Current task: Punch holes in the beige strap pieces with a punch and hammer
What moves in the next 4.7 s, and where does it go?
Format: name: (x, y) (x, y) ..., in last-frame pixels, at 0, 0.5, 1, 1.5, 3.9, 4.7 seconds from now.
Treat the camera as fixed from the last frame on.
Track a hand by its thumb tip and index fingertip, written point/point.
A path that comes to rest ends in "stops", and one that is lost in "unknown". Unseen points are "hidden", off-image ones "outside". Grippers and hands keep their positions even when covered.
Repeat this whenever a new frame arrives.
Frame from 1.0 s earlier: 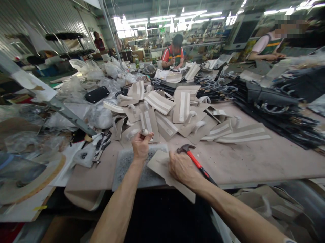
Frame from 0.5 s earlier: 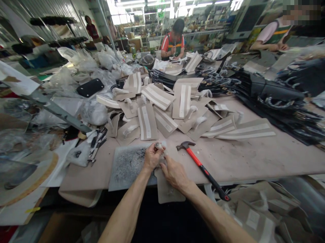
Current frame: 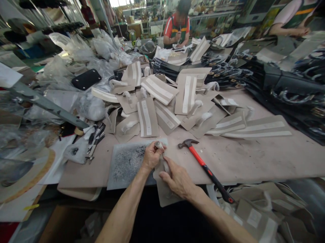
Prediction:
red and black claw hammer: (205, 167) (204, 165) (205, 178) (210, 149) hidden (203, 165)
metal hole punch: (158, 147) (161, 149) (163, 152) (164, 151) (147, 152) (148, 147)
beige strap piece with handle: (147, 118) (147, 118) (147, 118) (147, 118) (143, 121) (166, 174)
left hand: (164, 148)/(163, 145) (166, 150)/(165, 148) (166, 154)/(167, 151) (166, 154)/(168, 153) (151, 154)/(150, 149) (155, 146)/(150, 141)
right hand: (162, 172)/(164, 159) (200, 162)/(204, 160) (195, 161)/(197, 166) (200, 149)/(202, 155) (134, 127)/(138, 129) (172, 161)/(165, 157)

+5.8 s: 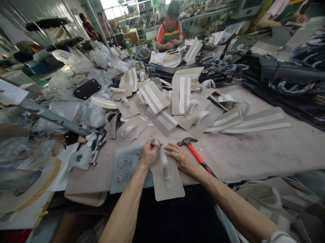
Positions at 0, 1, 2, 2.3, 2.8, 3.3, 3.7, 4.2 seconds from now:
red and black claw hammer: (203, 163) (192, 149) (197, 161) (203, 164) stops
metal hole punch: (154, 144) (158, 145) (158, 146) (155, 144) (139, 136) (155, 146) stops
beige strap piece with handle: (167, 173) (168, 174) (167, 173) (167, 174) (171, 181) (167, 177) stops
left hand: (160, 144)/(158, 142) (161, 148)/(162, 146) (161, 148)/(162, 146) (161, 145)/(159, 144) (148, 136)/(146, 134) (162, 147)/(160, 143) (161, 150)/(159, 147) (162, 151)/(161, 148)
right hand: (172, 157)/(165, 155) (180, 145)/(185, 150) (192, 156)/(192, 152) (166, 172)/(164, 172) (167, 169)/(164, 160) (164, 169)/(165, 165) (162, 170)/(163, 166) (200, 161)/(203, 159)

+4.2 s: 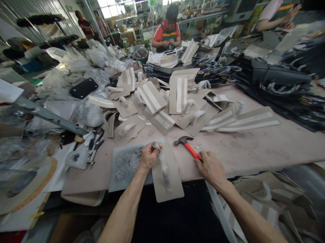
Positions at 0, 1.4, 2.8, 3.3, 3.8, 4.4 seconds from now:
red and black claw hammer: (200, 159) (197, 160) hidden (187, 171) hidden hidden
metal hole punch: (154, 146) (159, 150) hidden hidden (142, 149) (140, 150)
beige strap piece with handle: (166, 174) (166, 176) (133, 144) hidden hidden hidden
beige strap piece with handle: (162, 121) (162, 121) (162, 121) (162, 121) (161, 124) (159, 129)
right hand: (196, 158)/(200, 156) (191, 157)/(194, 161) (136, 146)/(139, 141) (129, 174)/(126, 169) unknown

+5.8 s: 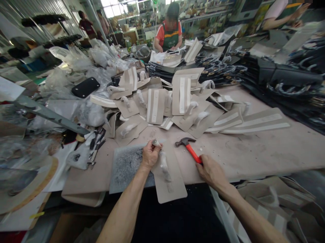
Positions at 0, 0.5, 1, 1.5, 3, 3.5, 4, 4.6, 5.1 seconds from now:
red and black claw hammer: (201, 163) (195, 152) (189, 156) (198, 159) (203, 161) (203, 161) (203, 161) (204, 163) (196, 158)
metal hole punch: (154, 144) (159, 146) (160, 147) (160, 147) (139, 148) (147, 145) (155, 144) (159, 145) (161, 147)
beige strap piece with handle: (168, 174) (168, 175) (167, 177) (166, 176) (183, 166) (172, 174) (168, 174) stops
left hand: (161, 146)/(159, 144) (161, 149)/(163, 148) (162, 149)/(163, 149) (162, 150)/(163, 147) (146, 148)/(143, 146) (154, 145)/(152, 141) (162, 146)/(160, 143) (163, 148)/(163, 145) (163, 150)/(165, 149)
right hand: (199, 163)/(200, 163) (187, 151)/(191, 156) (185, 150)/(189, 154) (192, 156)/(191, 153) (181, 152)/(185, 151) (168, 160)/(170, 160) (160, 163)/(166, 158) (201, 165)/(202, 165) (189, 157)/(193, 162)

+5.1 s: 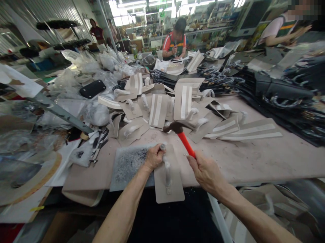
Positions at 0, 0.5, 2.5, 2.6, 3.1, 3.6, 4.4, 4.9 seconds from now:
red and black claw hammer: (195, 159) (192, 163) hidden (200, 164) stops
metal hole punch: (162, 148) (163, 150) hidden (153, 145) (140, 145) (134, 140) (159, 146) (159, 148)
beige strap piece with handle: (132, 131) (132, 131) (129, 137) (129, 137) (166, 144) (161, 184) (165, 177) (166, 178)
right hand: (188, 158)/(192, 164) (190, 157)/(194, 162) (135, 135)/(132, 133) (133, 134)/(134, 134) (166, 138)/(171, 140) (160, 179)/(162, 181) (162, 171)/(162, 164) (162, 171)/(163, 166)

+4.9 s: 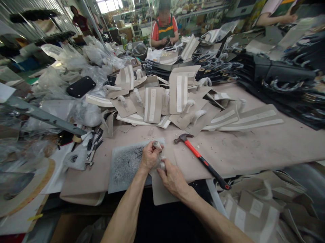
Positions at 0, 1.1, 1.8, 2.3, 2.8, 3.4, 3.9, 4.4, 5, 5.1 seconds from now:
red and black claw hammer: (200, 157) (200, 164) (197, 160) (198, 159) (200, 158) (200, 158) (200, 158) (202, 159) (201, 171) (199, 170)
metal hole punch: (155, 146) (160, 149) (162, 150) (147, 143) (125, 133) (155, 139) (153, 142) (155, 144) (157, 145) (157, 146)
beige strap piece with handle: (165, 176) (164, 176) (165, 177) (166, 176) (167, 174) stops
left hand: (161, 148)/(160, 145) (162, 152)/(164, 152) (161, 152)/(164, 151) unknown
right hand: (160, 169)/(161, 163) (191, 157)/(193, 162) (191, 161)/(196, 165) unknown

